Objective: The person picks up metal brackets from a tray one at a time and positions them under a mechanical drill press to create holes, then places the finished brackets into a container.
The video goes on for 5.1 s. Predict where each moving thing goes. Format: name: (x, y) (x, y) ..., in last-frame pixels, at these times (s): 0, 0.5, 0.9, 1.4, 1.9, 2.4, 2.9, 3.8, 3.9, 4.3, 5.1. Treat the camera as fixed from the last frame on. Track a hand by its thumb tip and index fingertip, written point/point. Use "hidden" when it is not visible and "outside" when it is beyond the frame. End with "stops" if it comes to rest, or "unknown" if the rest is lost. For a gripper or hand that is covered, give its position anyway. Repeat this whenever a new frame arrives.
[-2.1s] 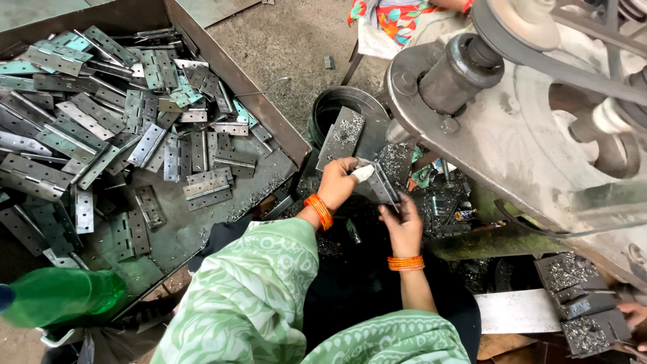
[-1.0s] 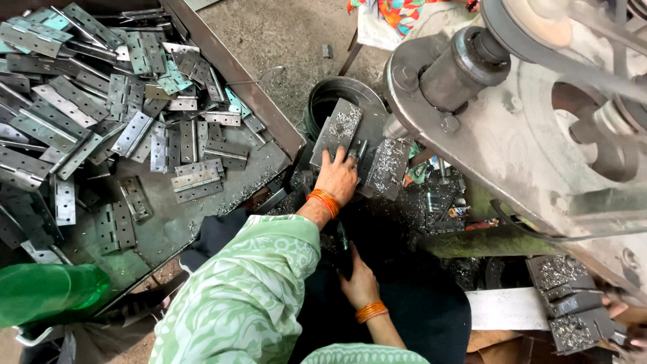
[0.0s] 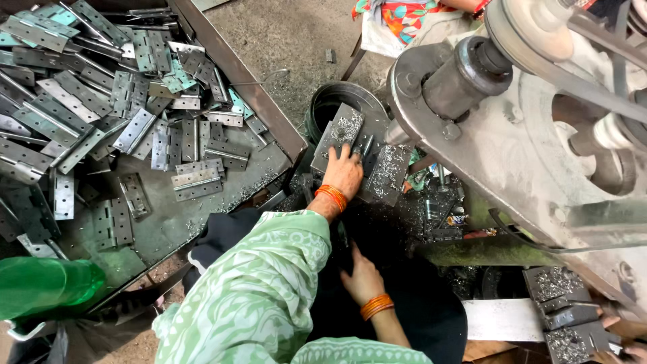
dark steel hinge: (365, 152) (366, 145) (365, 143) (368, 144) (373, 139) (373, 139) (373, 139) (373, 139) (373, 139) (373, 139) hidden
steel hinge with holes: (198, 175) (198, 175) (198, 175) (198, 175) (198, 175) (208, 185) (232, 165) (359, 164) (359, 162) (359, 155) (362, 149)
bent metal lever with black grip: (342, 235) (342, 230) (336, 244) (333, 250) (342, 233) (342, 231) (340, 233) (341, 232) (341, 232) (336, 242) (336, 239)
left hand: (356, 172)/(354, 167) (355, 165)/(355, 160) (353, 175)/(351, 168) (355, 173)/(354, 167) (248, 161)/(247, 146) (206, 208)/(198, 190) (225, 175)/(227, 152) (347, 192)/(344, 181) (347, 191)/(345, 181) (349, 188)/(346, 180) (353, 181)/(352, 171)
right hand: (339, 269)/(354, 238) (342, 267)/(353, 236) (330, 283)/(347, 249) (326, 285)/(343, 255) (347, 271)/(355, 239) (345, 274)/(355, 240) (339, 275)/(350, 240) (338, 270)/(349, 235) (337, 269)/(348, 235) (331, 278)/(345, 244) (331, 279)/(347, 246)

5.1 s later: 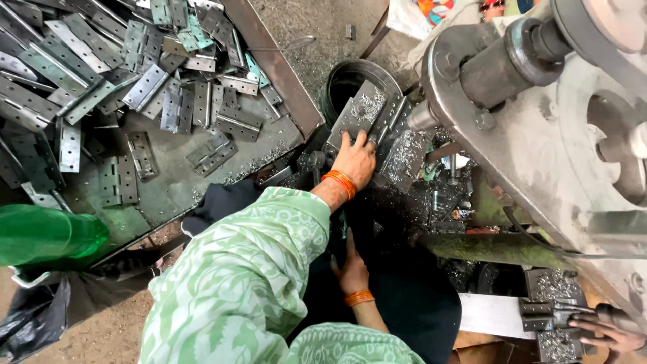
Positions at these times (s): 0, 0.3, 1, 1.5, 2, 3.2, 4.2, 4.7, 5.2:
steel hinge with holes: (382, 133) (385, 131) (384, 132) (387, 129) (388, 131) (392, 123) (372, 161) (372, 173) (373, 166)
bent metal lever with black grip: (342, 222) (351, 215) (349, 212) (346, 221) (346, 224) (341, 231) (351, 211) (352, 217) (352, 217)
left hand: (369, 165)/(367, 155) (371, 161)/(369, 155) (370, 161)/(367, 156) (371, 154)/(369, 148) (373, 155)/(372, 147) (374, 154)/(376, 145) (353, 184)/(356, 171) (363, 161)/(365, 153) (357, 162)/(361, 144)
right hand: (332, 262)/(352, 231) (345, 253)/(362, 222) (346, 245)/(361, 218) (339, 260)/(357, 228) (337, 256)/(355, 227) (327, 265)/(348, 238) (346, 249)/(363, 220) (377, 215)/(399, 189) (373, 193)/(378, 175)

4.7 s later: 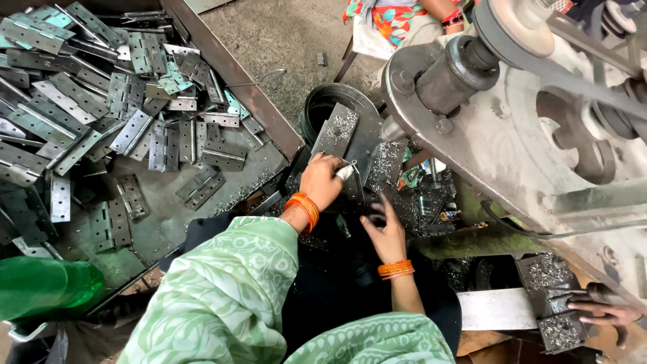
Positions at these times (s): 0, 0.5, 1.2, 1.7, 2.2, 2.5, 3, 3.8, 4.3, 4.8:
steel hinge with holes: (352, 182) (349, 173) (350, 159) (355, 150) (355, 143) (359, 137) (359, 137) (370, 133) stops
grey steel hinge: (200, 187) (200, 187) (200, 187) (200, 187) (200, 187) (200, 187) (200, 187) (203, 192) (195, 209) (341, 170)
bent metal lever with black grip: (343, 226) (343, 226) (331, 246) (335, 241) (338, 237) (335, 240) (334, 246) (340, 226) stops
left hand: (342, 172)/(343, 164) (338, 174)/(340, 157) (346, 185)/(344, 178) (350, 173)/(348, 168) (351, 166)/(350, 164) (351, 169)/(349, 162) (354, 167)/(353, 157) (200, 191)/(186, 176) (187, 211)/(167, 192) (330, 178)/(340, 162)
right hand: (364, 221)/(381, 194) (358, 202)/(359, 184) (325, 280)/(342, 250) (332, 275)/(346, 245) (336, 270)/(349, 239) (329, 276)/(346, 247) (324, 278)/(341, 249) (343, 260)/(353, 236) stops

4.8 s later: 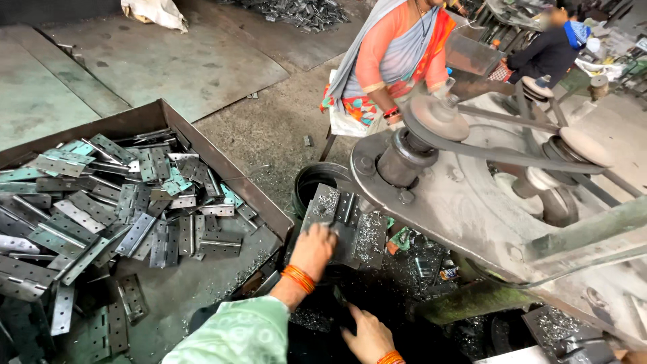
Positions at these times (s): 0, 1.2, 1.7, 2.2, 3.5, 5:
grey steel hinge: (332, 241) (345, 246) (344, 231) (344, 228) (344, 233) (344, 222)
bent metal lever with black grip: (338, 293) (337, 282) (338, 282) (338, 289) (335, 317) (333, 314)
left hand: (323, 249)/(330, 232) (337, 253)/(337, 244) (339, 251)/(336, 246) (338, 257)/(335, 252) (336, 259)/(334, 255) (339, 247)/(337, 242)
right hand: (342, 329)/(349, 302) (342, 318)/(348, 291) (341, 322)/(349, 290) (341, 328)/(350, 295) (335, 358)/(349, 322) (336, 358)/(348, 319)

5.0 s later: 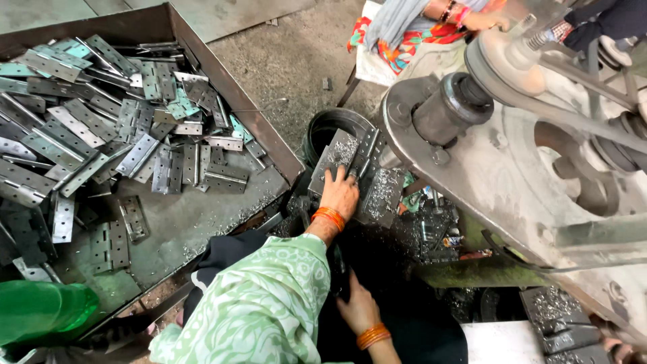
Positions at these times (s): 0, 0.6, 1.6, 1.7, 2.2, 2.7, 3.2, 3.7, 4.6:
grey steel hinge: (364, 167) (367, 164) (366, 168) (363, 177) (355, 203) (369, 211) (385, 209) (361, 201) (358, 190)
bent metal lever with black grip: (339, 258) (340, 257) (349, 251) (350, 253) (350, 251) (354, 256) (354, 256) (354, 256) (345, 256)
left hand: (354, 192)/(352, 187) (354, 188)/(353, 180) (355, 190)/(357, 180) (351, 202)/(349, 196) (338, 225)/(341, 214) (351, 206)/(350, 201) (350, 199)/(348, 174) (345, 221)/(348, 203) (347, 211)/(344, 203)
right hand: (335, 296)/(351, 264) (334, 295)/(352, 263) (347, 292)/(361, 260) (346, 290)/(361, 257) (345, 289)/(361, 257) (369, 252)/(388, 227) (396, 233)/(405, 227) (360, 237)/(365, 220) (345, 301)/(361, 269)

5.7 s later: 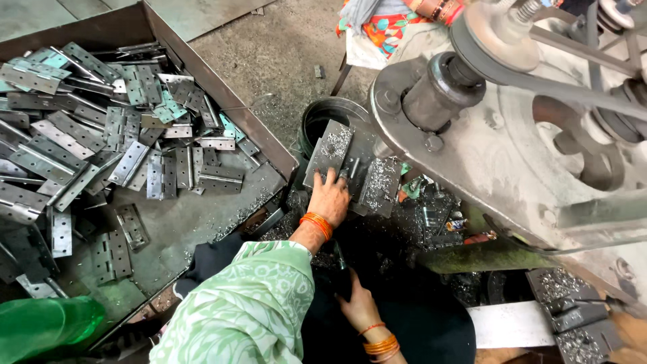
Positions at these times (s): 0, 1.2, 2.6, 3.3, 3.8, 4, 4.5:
grey steel hinge: (352, 173) (347, 168) (351, 152) (357, 154) stops
grey steel hinge: (220, 179) (220, 179) (220, 179) (233, 169) (219, 209) (213, 220) (337, 175)
bent metal lever with black grip: (339, 255) (332, 263) (332, 259) (339, 240) (336, 242) (333, 245) (336, 239)
left hand: (342, 200)/(341, 193) (343, 190)/(341, 184) (346, 179)/(342, 171) (243, 174)/(244, 167) (223, 220)/(217, 196) (208, 215)/(204, 194) (329, 174)/(334, 155)
right hand: (337, 298)/(352, 268) (328, 301)/(345, 272) (331, 297)/(347, 270) (348, 277)/(357, 249) (345, 283)/(355, 254) (339, 283)/(350, 252) (339, 276)/(349, 245)

